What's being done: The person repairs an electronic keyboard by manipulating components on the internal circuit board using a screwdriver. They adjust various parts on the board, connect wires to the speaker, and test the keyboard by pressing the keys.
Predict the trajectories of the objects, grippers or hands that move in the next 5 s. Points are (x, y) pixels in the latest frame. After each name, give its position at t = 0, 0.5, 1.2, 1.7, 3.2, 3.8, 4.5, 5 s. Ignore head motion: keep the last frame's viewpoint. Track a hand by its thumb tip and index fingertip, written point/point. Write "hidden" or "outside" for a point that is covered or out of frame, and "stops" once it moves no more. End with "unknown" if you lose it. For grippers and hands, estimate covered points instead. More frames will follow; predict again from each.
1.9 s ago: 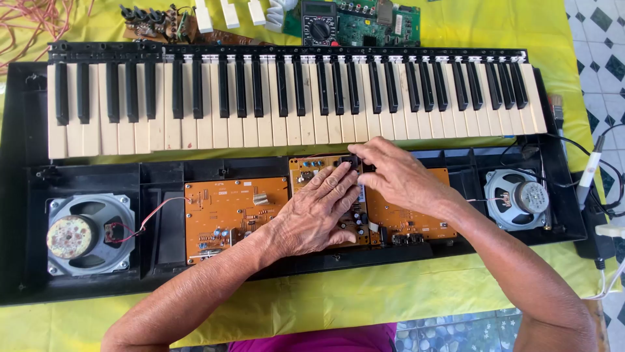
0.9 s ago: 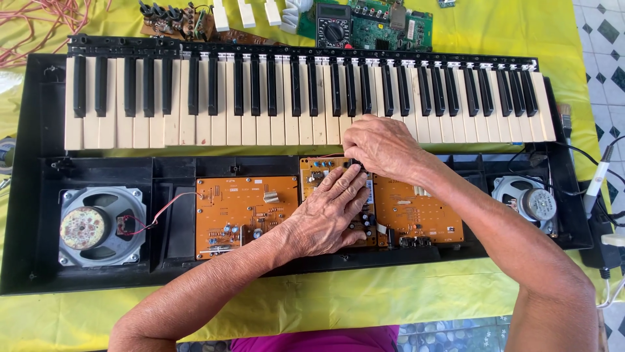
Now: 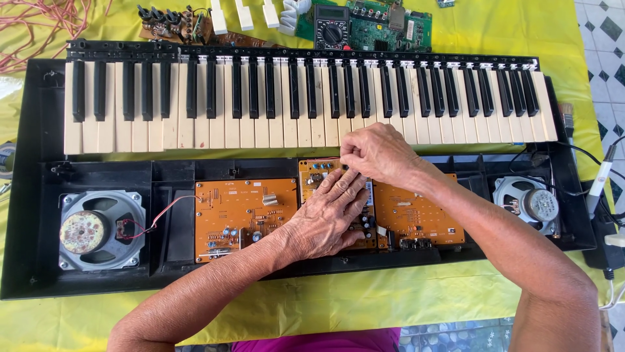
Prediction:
thin red and black wire: (327, 157) (321, 158) (334, 156) (334, 156) (320, 152) (318, 151) (331, 155) (348, 156)
left hand: (365, 235)/(368, 192) (361, 234)/(368, 192) (361, 233)/(368, 193) (352, 208)/(352, 199) (304, 164)/(308, 166) (306, 162)/(308, 163) (302, 160)/(308, 166) (300, 161)/(306, 166)
right hand: (346, 156)/(349, 161) (335, 157)/(340, 159) (349, 144)/(349, 144) (344, 157)/(345, 152) (324, 162)/(331, 158) (322, 158)/(322, 156) (350, 158)/(356, 160) (384, 149)/(387, 151)

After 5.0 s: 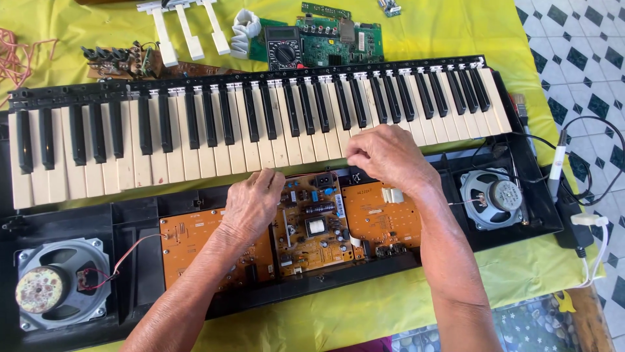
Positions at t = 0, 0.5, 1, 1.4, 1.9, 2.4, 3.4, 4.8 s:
left hand: (271, 182)/(277, 186) (267, 178)/(279, 177) (201, 214)/(205, 207) (200, 289)/(191, 280) (217, 287)/(207, 265) (217, 286)/(204, 276) (208, 289)/(199, 285) (204, 286)/(199, 287)
right hand: (351, 160)/(355, 162) (359, 182)/(361, 180) (356, 179)/(360, 171) (359, 176)/(365, 173) (359, 177)/(364, 175) (358, 179)/(364, 178) (366, 181)/(376, 181) (366, 174)/(376, 175)

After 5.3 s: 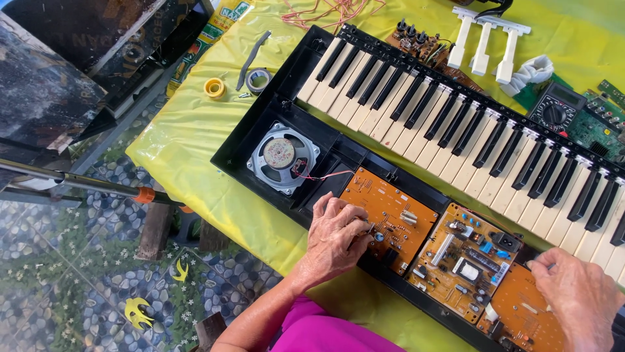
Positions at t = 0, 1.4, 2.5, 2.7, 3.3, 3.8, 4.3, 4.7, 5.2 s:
right hand: (530, 261)/(543, 273) (530, 259)/(550, 269) (531, 264)/(543, 275) (527, 261)/(541, 275) (524, 258)/(539, 272) (522, 259)/(537, 270) (523, 258)/(538, 273) (522, 259)/(533, 266) (549, 256)/(555, 267)

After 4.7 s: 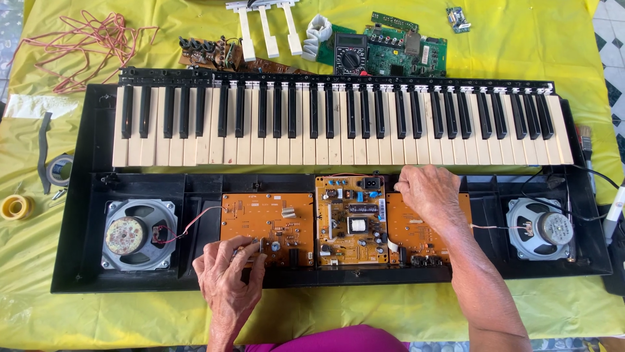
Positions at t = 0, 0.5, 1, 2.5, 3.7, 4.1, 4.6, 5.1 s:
left hand: (262, 251)/(259, 245) (262, 251)/(260, 247) (263, 250)/(261, 247) (261, 255)/(257, 250) (392, 258)/(387, 224) (390, 251)/(386, 221) (391, 248)/(389, 222) (393, 246)/(393, 216)
right hand: (396, 185)/(406, 186) (407, 173)/(416, 178) (404, 182)/(412, 181) (407, 182)/(414, 186) (404, 187)/(407, 190) stops

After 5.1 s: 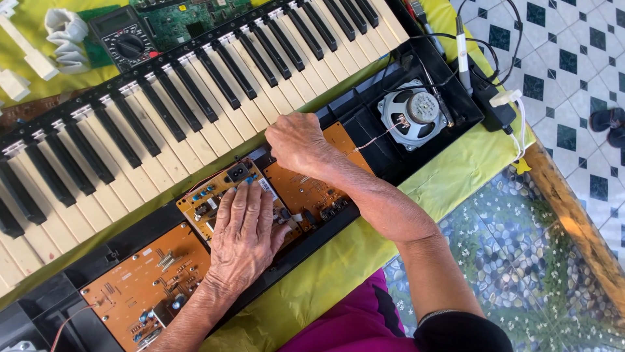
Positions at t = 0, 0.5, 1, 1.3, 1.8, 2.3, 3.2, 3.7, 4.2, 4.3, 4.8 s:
left hand: (288, 220)/(268, 194) (288, 223)/(266, 195) (283, 221)/(265, 197) (279, 221)/(264, 198) (277, 221)/(264, 198) (276, 223)/(264, 198) (276, 222)/(261, 200) (276, 223)/(262, 202) (274, 220)/(258, 202) (272, 218)/(259, 203) (274, 224)/(260, 200)
right hand: (276, 150)/(285, 148) (339, 114)/(327, 131) (360, 162)/(365, 160) (360, 168)/(357, 170) (297, 159)/(280, 159) (290, 154)/(276, 151) (271, 147)/(280, 146) (274, 144)/(282, 143) (273, 148)/(277, 145) (274, 148)/(279, 144) (276, 150)/(284, 146)

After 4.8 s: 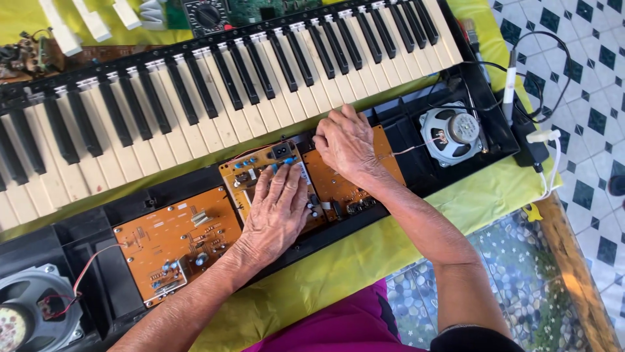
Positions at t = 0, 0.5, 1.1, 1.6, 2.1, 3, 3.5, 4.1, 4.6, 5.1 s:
metal screwdriver: (477, 119) (477, 119) (477, 119) (477, 116) (476, 111) hidden hidden (449, 131) (334, 131) (344, 127)
right hand: (318, 141)/(326, 139) (321, 135)/(326, 140) (494, 154)/(496, 146) (484, 156)/(490, 143) (488, 139)/(491, 134) unknown

